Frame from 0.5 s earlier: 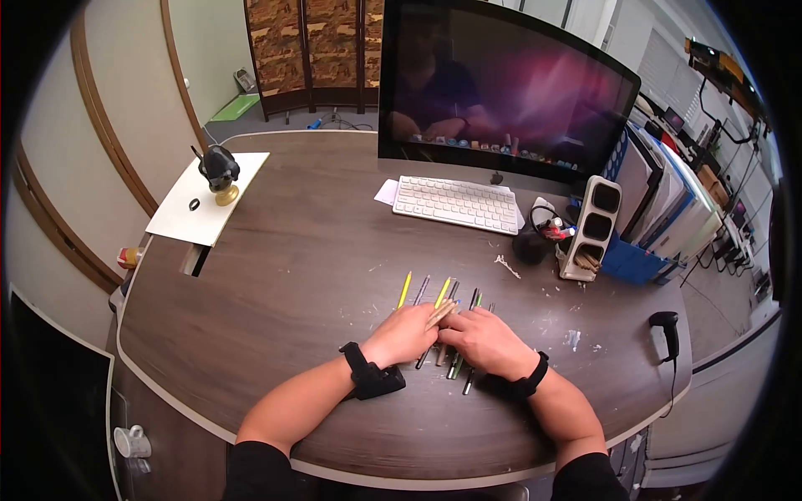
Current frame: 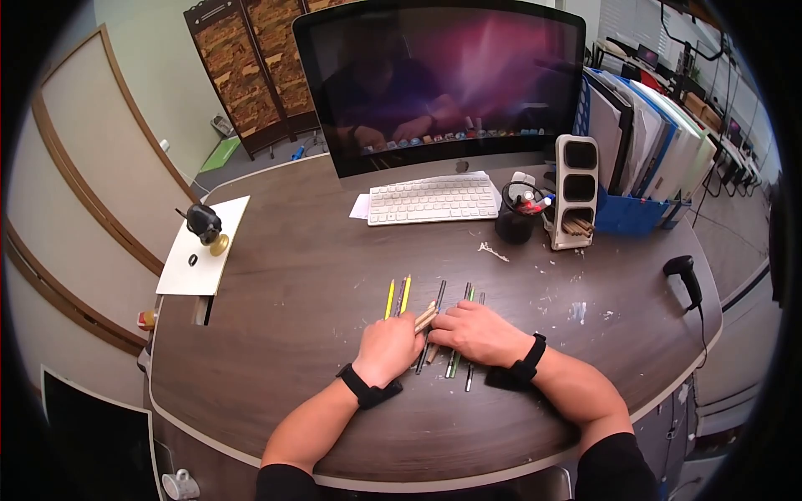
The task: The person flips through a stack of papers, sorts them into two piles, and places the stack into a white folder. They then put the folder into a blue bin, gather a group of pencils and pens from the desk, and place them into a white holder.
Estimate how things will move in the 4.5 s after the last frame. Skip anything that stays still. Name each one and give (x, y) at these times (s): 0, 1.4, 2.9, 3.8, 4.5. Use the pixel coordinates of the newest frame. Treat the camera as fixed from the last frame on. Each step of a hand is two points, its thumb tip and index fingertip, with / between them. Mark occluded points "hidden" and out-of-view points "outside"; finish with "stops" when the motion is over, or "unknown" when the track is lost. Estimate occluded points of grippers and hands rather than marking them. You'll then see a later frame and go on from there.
bunch of thick natural-wood pencils: (422, 322) (404, 302) (560, 280) (573, 228) (559, 231)
left hand: (418, 333)/(406, 330) (417, 300)/(425, 295) (428, 323)/(421, 293) (393, 323)/(378, 307) (421, 335)/(405, 325)
right hand: (446, 343)/(440, 341) (431, 330)/(428, 332) (560, 308)/(569, 290) (576, 240)/(585, 223) (459, 326)/(460, 331)

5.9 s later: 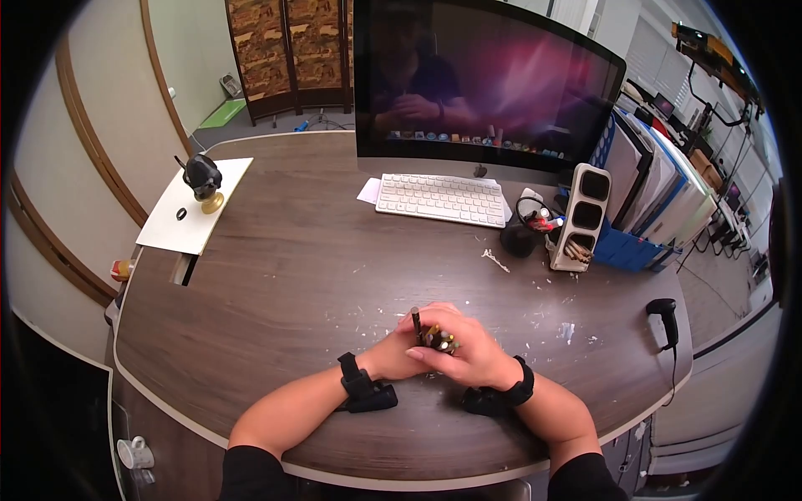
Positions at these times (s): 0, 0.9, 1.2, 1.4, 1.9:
bunch of thin yellow, green and dark pencils: (434, 339) (436, 369) (427, 359) (406, 338) (392, 316)
left hand: (448, 357)/(456, 334) (440, 387)/(457, 363) (452, 372)/(454, 364) (437, 343)/(417, 357) (394, 269)/(391, 299)
right hand: (413, 353)/(406, 324) (410, 379)/(402, 348) (415, 386)/(406, 330) (444, 334)/(423, 296) (443, 316)/(393, 364)

